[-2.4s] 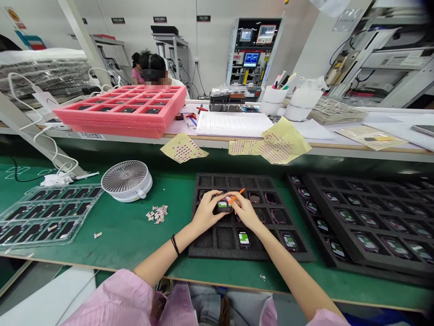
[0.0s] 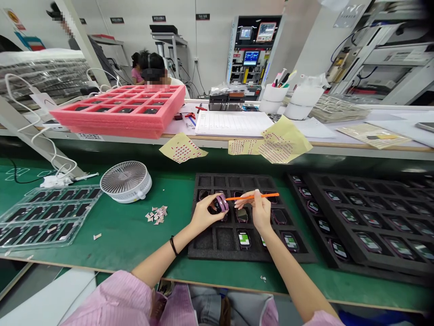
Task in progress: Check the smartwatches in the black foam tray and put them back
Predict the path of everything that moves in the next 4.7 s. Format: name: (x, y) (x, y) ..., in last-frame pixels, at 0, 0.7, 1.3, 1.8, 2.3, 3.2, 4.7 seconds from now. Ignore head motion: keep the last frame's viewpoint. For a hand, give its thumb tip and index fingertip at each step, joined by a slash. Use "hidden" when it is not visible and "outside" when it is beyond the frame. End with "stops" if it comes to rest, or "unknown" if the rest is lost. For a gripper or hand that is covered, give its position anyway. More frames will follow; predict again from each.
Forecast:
orange stick tool: (252, 197) (253, 199) (250, 201) (255, 198) (240, 201) (244, 200) (276, 238)
purple smartwatch: (217, 206) (217, 207) (218, 208) (218, 207) (214, 203) (215, 200) (207, 237)
purple smartwatch: (223, 203) (223, 204) (224, 205) (225, 205) (225, 202) (232, 201) hidden
left hand: (225, 211)/(223, 195) (225, 212)/(224, 196) (226, 214)/(225, 197) (226, 214)/(226, 198) (227, 212)/(222, 192) (222, 206)/(215, 193) (244, 248)/(244, 232)
right hand: (257, 191)/(241, 198) (250, 193)/(238, 202) (246, 195)/(236, 206) (244, 193)/(243, 199) (226, 203)/(240, 205) (231, 196)/(242, 204) (265, 231)/(259, 232)

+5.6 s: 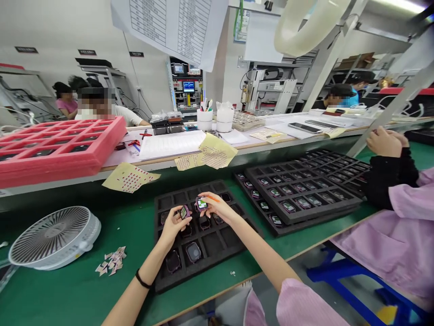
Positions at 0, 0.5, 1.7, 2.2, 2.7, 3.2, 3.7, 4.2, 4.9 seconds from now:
purple smartwatch: (201, 204) (200, 207) (197, 211) stops
left hand: (192, 217)/(184, 208) (192, 225)/(184, 211) (182, 214)/(185, 211) (186, 217)/(185, 211) (184, 216)/(185, 211) (193, 223)/(186, 210) (192, 223)/(186, 208) (186, 217)/(179, 207) (177, 213)/(177, 209)
right hand: (202, 199)/(200, 197) (199, 206)/(199, 201) (197, 209)/(197, 204) (197, 210)/(194, 205) (197, 209)/(195, 205) (199, 206)/(197, 203) (199, 206)/(197, 203) (196, 214)/(195, 203) (195, 215)/(194, 204)

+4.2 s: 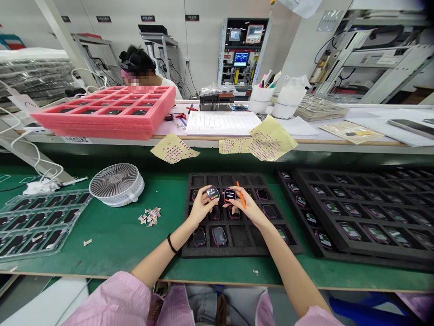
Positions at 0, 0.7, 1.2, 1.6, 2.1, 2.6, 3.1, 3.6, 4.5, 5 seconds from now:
left hand: (219, 199)/(212, 187) (211, 193)/(211, 189) (212, 194)/(212, 189) (212, 194)/(212, 189) (217, 198)/(212, 188) (215, 194)/(214, 193) (214, 194)/(215, 194) (218, 200)/(216, 188) (221, 202)/(217, 192) (215, 196)/(214, 187)
right hand: (230, 200)/(230, 189) (229, 200)/(229, 189) (230, 200)/(230, 189) (232, 197)/(231, 190) (230, 201)/(230, 190) (234, 195)/(232, 193) (232, 197)/(232, 192) (234, 195)/(232, 192) (236, 192)/(233, 192) (229, 200)/(231, 188)

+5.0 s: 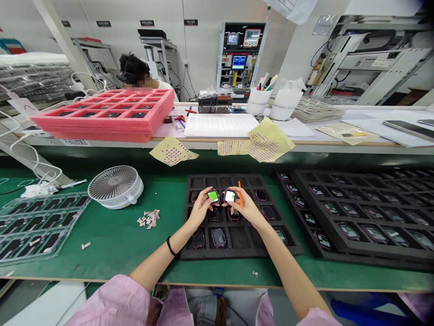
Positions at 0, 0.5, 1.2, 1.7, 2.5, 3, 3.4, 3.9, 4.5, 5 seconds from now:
purple smartwatch: (230, 197) (233, 201) (231, 196) (232, 197) (238, 198) (232, 194) (232, 192) (234, 192) (241, 196) (236, 193)
right hand: (228, 201)/(230, 189) (233, 195)/(231, 194) (229, 201)/(229, 189) (235, 193)/(230, 189) (235, 192)/(235, 192) (232, 198)/(231, 184) (236, 194)/(233, 182) (234, 195)/(233, 181) (239, 190)/(236, 185) (234, 195)/(233, 182)

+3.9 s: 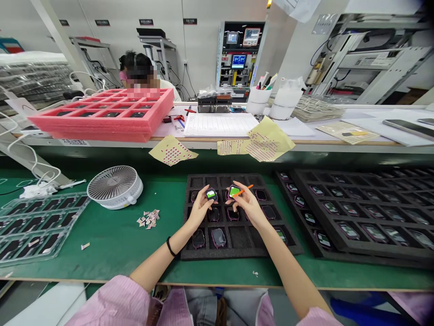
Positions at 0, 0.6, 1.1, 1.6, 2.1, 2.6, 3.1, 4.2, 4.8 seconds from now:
orange stick tool: (243, 191) (247, 192) (243, 191) (237, 196) (229, 204) (232, 209) (231, 209) (253, 207) (253, 207)
purple smartwatch: (211, 194) (211, 194) (211, 194) (218, 204) (216, 210) stops
purple smartwatch: (234, 192) (240, 196) (236, 192) (230, 198) (223, 206) stops
left hand: (214, 199)/(210, 185) (213, 200)/(210, 185) (216, 201)/(210, 185) (223, 211)/(219, 196) (221, 216)/(225, 203) (227, 220)/(227, 203) (227, 220)/(227, 203) (227, 217)/(223, 200) (227, 217)/(224, 200)
right hand: (234, 195)/(233, 181) (239, 190)/(236, 185) (234, 195)/(233, 181) (231, 196)/(227, 188) (219, 209)/(218, 198) (224, 212)/(220, 204) (220, 213)/(217, 202) (255, 201)/(237, 206) (249, 201)/(237, 207)

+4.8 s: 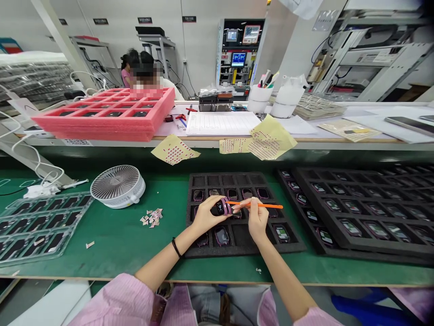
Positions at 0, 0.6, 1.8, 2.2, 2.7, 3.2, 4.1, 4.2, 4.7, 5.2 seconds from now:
orange stick tool: (256, 205) (256, 206) (243, 206) (246, 205) (250, 205) (272, 227) (293, 229) (293, 229) (286, 224) (242, 174)
purple smartwatch: (220, 208) (219, 209) (217, 203) (215, 204) (216, 196) (242, 233) hidden hidden hidden (240, 234)
purple smartwatch: (227, 206) (226, 207) (226, 203) (224, 202) (233, 200) (256, 223) (260, 233) stops
purple smartwatch: (283, 234) (283, 234) (283, 234) (283, 234) (283, 234) (283, 233) (282, 231) (282, 232) (268, 217) (221, 196)
left hand: (230, 214)/(227, 199) (230, 215)/(227, 199) (230, 213)/(226, 194) (228, 210)/(224, 194) (220, 203)/(215, 191) (243, 242)/(242, 228) (252, 248)/(257, 230) (255, 250)/(260, 231) (256, 219)/(254, 205) (228, 198)/(226, 189)
right hand: (252, 199)/(240, 205) (253, 200)/(241, 207) (227, 206)/(241, 207) (233, 200)/(244, 207) (237, 198)/(247, 206) (259, 216)/(271, 229) (280, 232)/(290, 233) (280, 232)/(290, 233) (262, 221)/(280, 228) (232, 175)/(240, 180)

